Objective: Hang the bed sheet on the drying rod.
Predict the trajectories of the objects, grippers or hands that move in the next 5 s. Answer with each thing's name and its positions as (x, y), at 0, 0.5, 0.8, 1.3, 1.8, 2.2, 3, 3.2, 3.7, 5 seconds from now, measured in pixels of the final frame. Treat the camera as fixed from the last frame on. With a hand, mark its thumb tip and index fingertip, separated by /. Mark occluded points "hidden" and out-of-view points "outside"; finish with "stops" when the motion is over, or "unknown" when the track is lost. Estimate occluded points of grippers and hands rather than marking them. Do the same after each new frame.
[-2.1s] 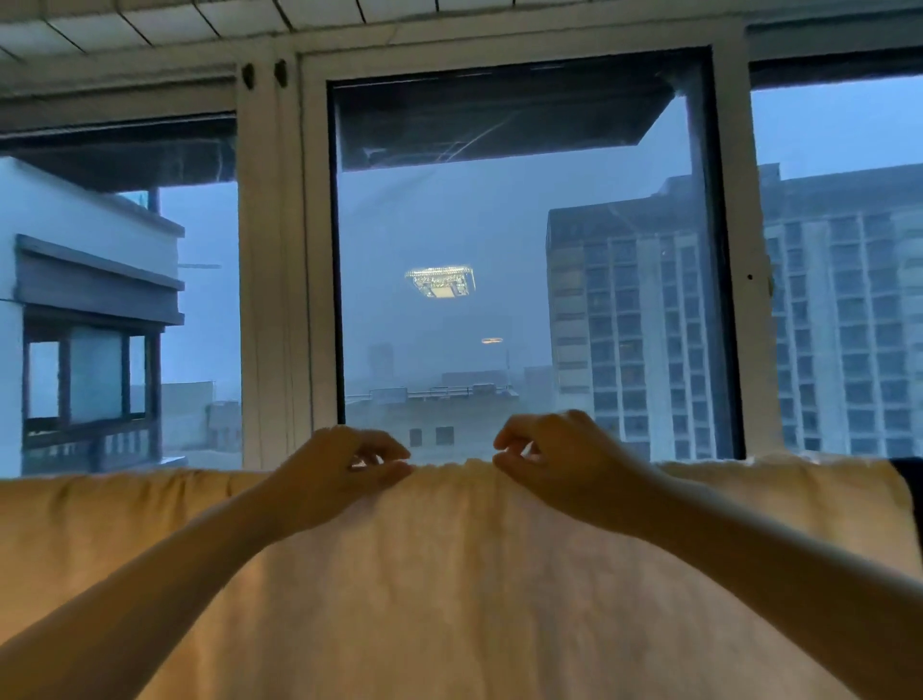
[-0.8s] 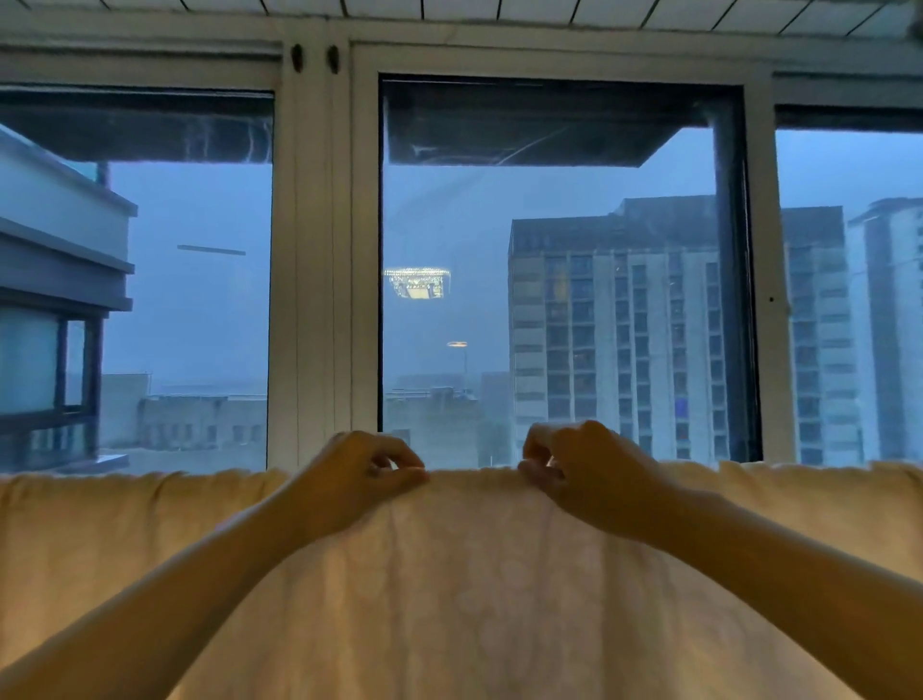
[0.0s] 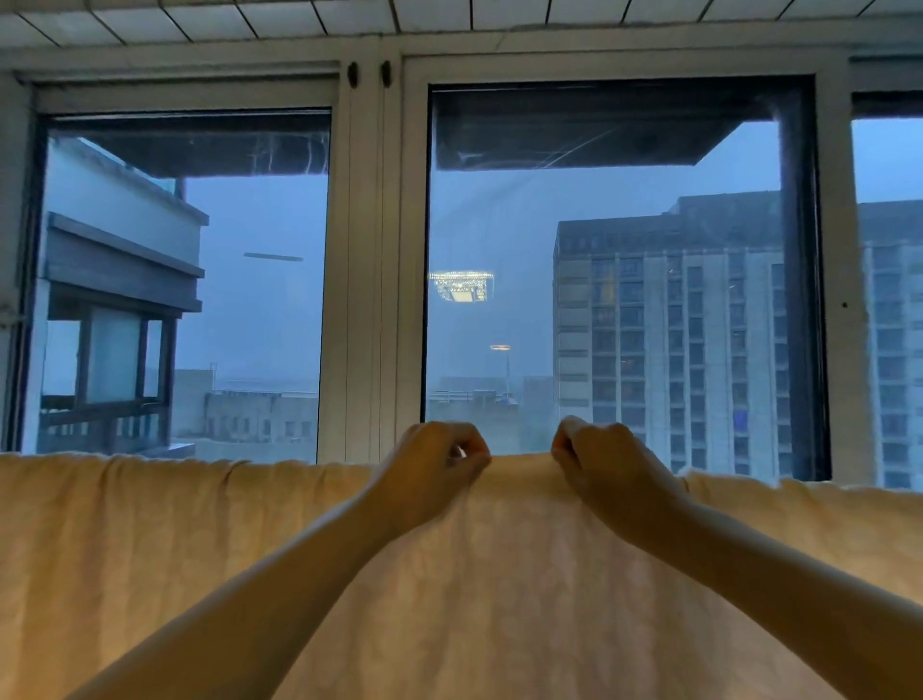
beige bed sheet with dark trim: (483, 577) (402, 586) (320, 583) (261, 590) (296, 590) (262, 614) (75, 573) (27, 571) (12, 566) outside
left hand: (488, 451)/(494, 458) (366, 457)/(376, 457) (289, 469)/(303, 462) (246, 462)/(250, 467) (310, 445)/(315, 454) (255, 464)/(268, 461) (70, 460)/(100, 454) (35, 457)/(61, 454) (41, 449)/(39, 451) outside
right hand: (556, 438)/(558, 457) (462, 452)/(461, 447) (373, 459)/(381, 463) (337, 449)/(341, 457) (410, 432)/(418, 450) (315, 457)/(330, 457) (131, 456)/(149, 455) (101, 453)/(117, 454) (141, 431)/(125, 444) outside

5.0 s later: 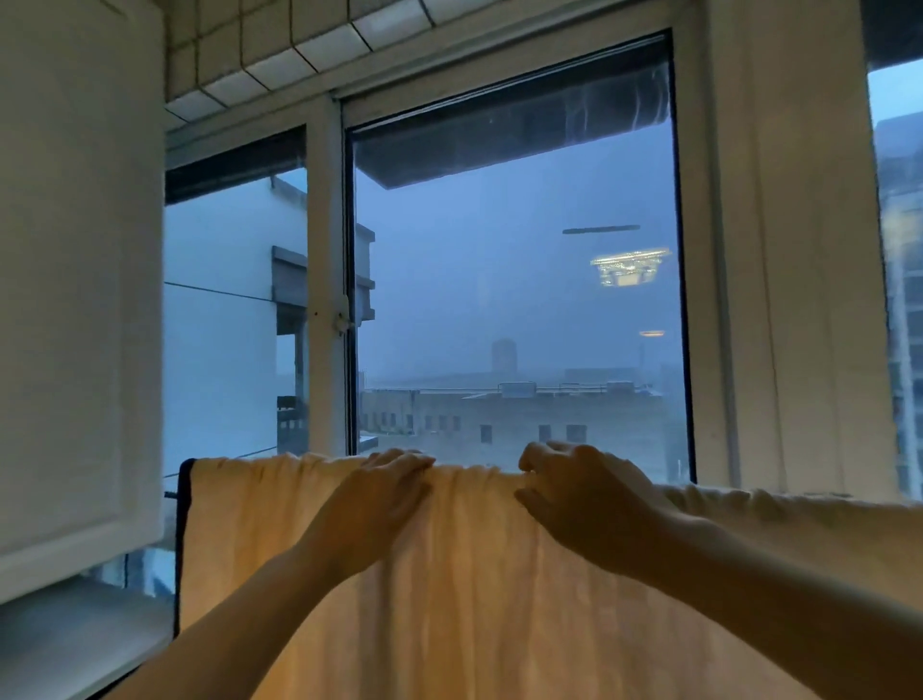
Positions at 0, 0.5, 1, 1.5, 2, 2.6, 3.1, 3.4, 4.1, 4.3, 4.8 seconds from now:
beige bed sheet with dark trim: (512, 589) (397, 556) (370, 554) (361, 573) (336, 571) (269, 556) (255, 553) (238, 561) (241, 564) (243, 563) (216, 592)
left hand: (425, 476)/(436, 458) (360, 458)/(380, 458) (362, 445)/(362, 453) (324, 456)/(334, 457) (250, 464)/(266, 456) (216, 451)/(213, 460) (174, 441)/(174, 448) (163, 470)/(163, 477) (173, 471)/(189, 470) (165, 461)/(158, 466) (146, 506)/(148, 495)
right hand: (507, 479)/(513, 469) (399, 456)/(409, 458) (398, 445)/(386, 449) (368, 440)/(358, 448) (292, 450)/(312, 458) (262, 443)/(260, 455) (231, 443)/(234, 445) (241, 463)/(252, 464) (254, 447)/(257, 455) (248, 435)/(246, 443) (220, 446)/(223, 456)

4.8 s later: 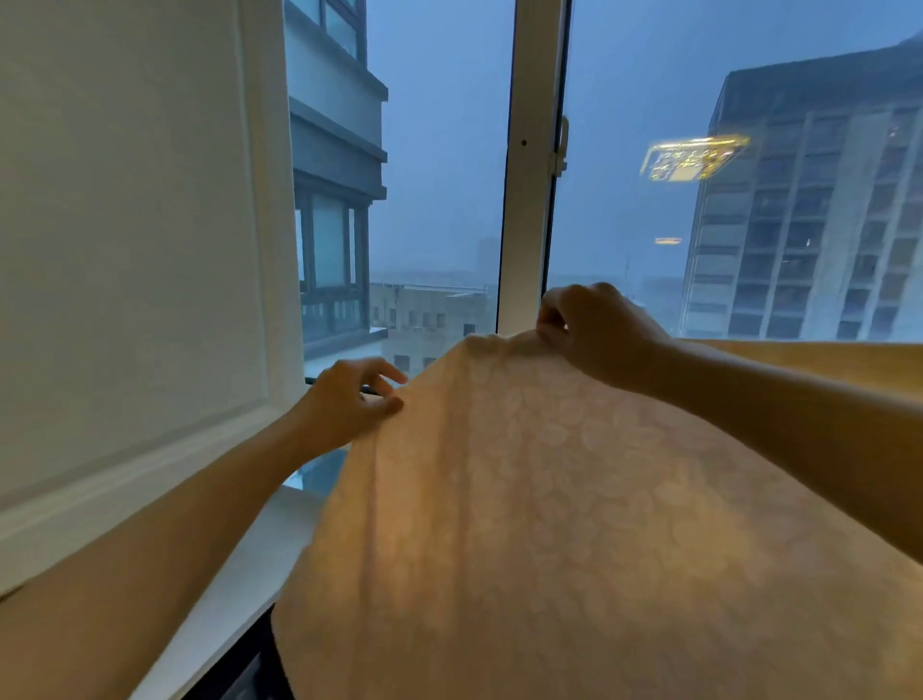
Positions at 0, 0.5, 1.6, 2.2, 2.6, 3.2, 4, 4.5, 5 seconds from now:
beige bed sheet with dark trim: (591, 522) (642, 521) (657, 503) (707, 499) (746, 493) (859, 509) outside outside outside
left hand: (401, 397)/(407, 383) (415, 339)/(417, 345) (459, 348)/(463, 349) (579, 336)/(585, 338) (570, 329)/(564, 352) (748, 340)/(699, 369) (841, 333)/(777, 360) outside/(855, 367) (919, 331)/(857, 367)
right hand: (549, 316)/(550, 333) (581, 301)/(584, 315) (595, 317)/(599, 330) (638, 316)/(637, 326) (722, 325)/(720, 337) (857, 321)/(852, 330) outside outside outside

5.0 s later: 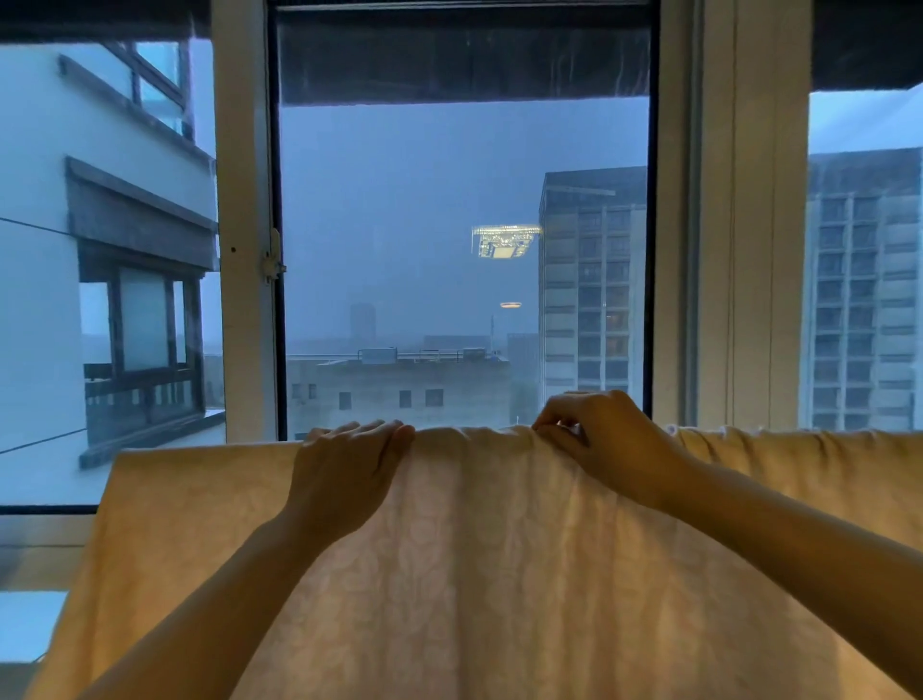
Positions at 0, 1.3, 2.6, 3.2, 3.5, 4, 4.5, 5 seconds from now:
beige bed sheet with dark trim: (498, 569) (543, 569) (676, 573) (780, 589) (801, 591) (769, 592) (788, 575) (797, 569)
left hand: (404, 421)/(398, 448) (513, 435)/(512, 430) (643, 442)/(621, 424) (724, 422)/(696, 441) (728, 420)/(692, 440) (771, 431)/(751, 418) (817, 426)/(774, 439) (828, 431)/(799, 422)
right hand: (539, 428)/(531, 431) (628, 403)/(627, 405) (731, 410)/(716, 408) (819, 423)/(803, 423) (840, 438)/(824, 431) (801, 415)/(810, 418) (892, 442)/(880, 434) (888, 412)/(888, 410)

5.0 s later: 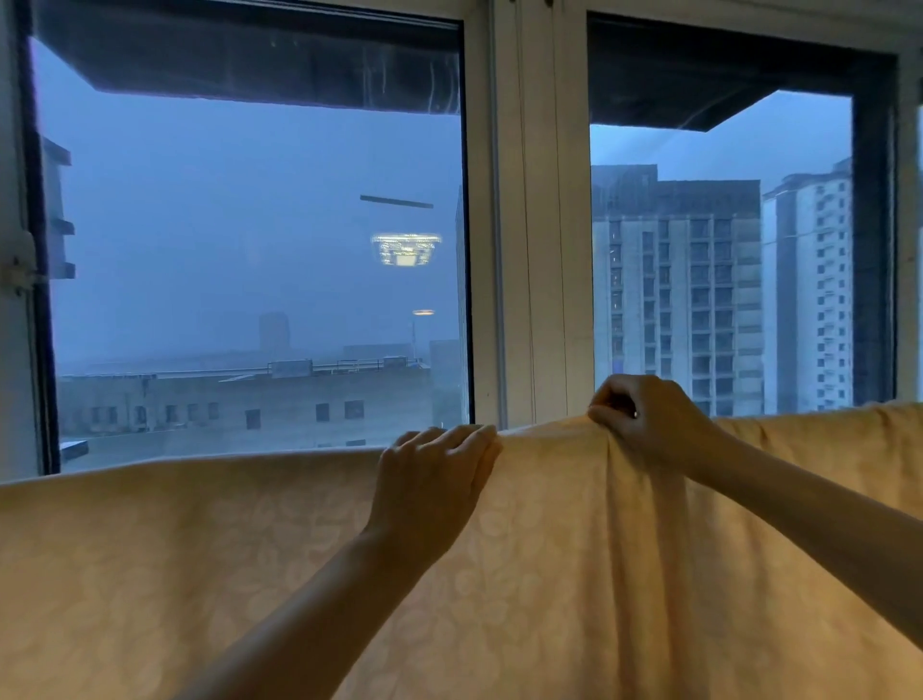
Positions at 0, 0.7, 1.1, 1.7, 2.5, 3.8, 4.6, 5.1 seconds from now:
beige bed sheet with dark trim: (490, 570) (567, 562) (625, 585) (643, 593) (707, 599) (834, 584) (879, 599) outside
left hand: (502, 437)/(499, 429) (589, 437)/(579, 428) (596, 426)/(579, 425) (597, 431)/(578, 423) (703, 432)/(698, 421) (843, 417)/(789, 421) (807, 419)/(772, 413) (860, 421)/(794, 418)
right hand: (588, 412)/(588, 410) (628, 406)/(625, 406) (676, 416)/(666, 408) (683, 410)/(681, 411) (738, 402)/(722, 403) (833, 395)/(811, 402) (902, 399)/(900, 402) (899, 409)/(868, 411)

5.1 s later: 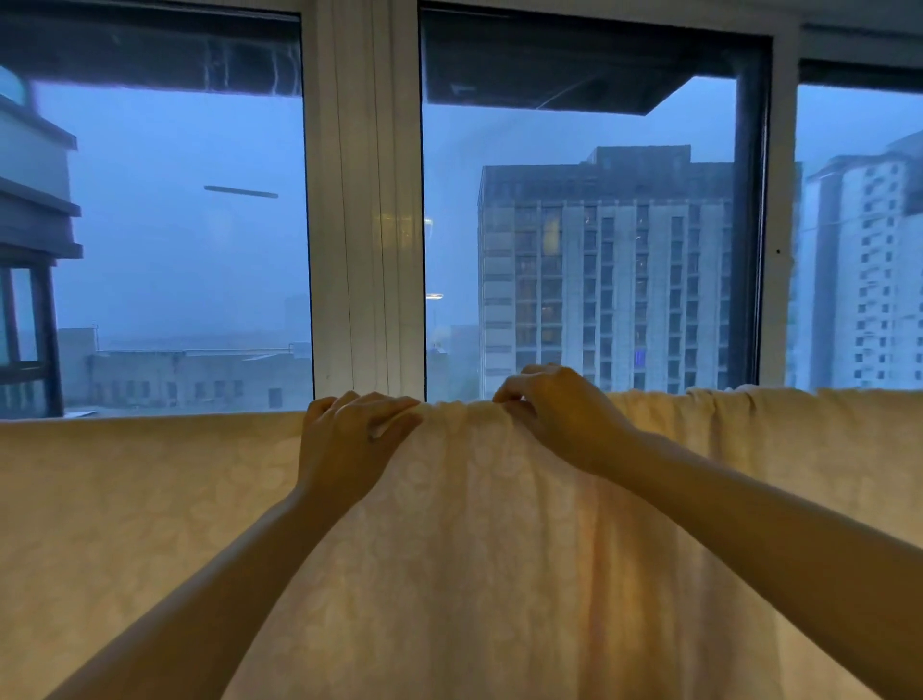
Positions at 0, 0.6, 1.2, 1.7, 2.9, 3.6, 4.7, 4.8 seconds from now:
beige bed sheet with dark trim: (469, 551) (483, 557) (493, 545) (542, 526) (636, 545) (639, 534) (717, 536) (722, 540)
left hand: (409, 403)/(419, 401) (419, 406)/(421, 394) (445, 413)/(439, 398) (581, 401)/(575, 399) (607, 394)/(583, 388) (610, 390)/(611, 377) (688, 388)/(659, 385) (702, 386)/(663, 389)
right hand: (504, 395)/(497, 397) (530, 400)/(527, 403) (586, 381)/(577, 383) (595, 378)/(590, 388) (712, 377)/(685, 365) (685, 379)/(677, 381) (729, 383)/(699, 388) (725, 375)/(703, 384)

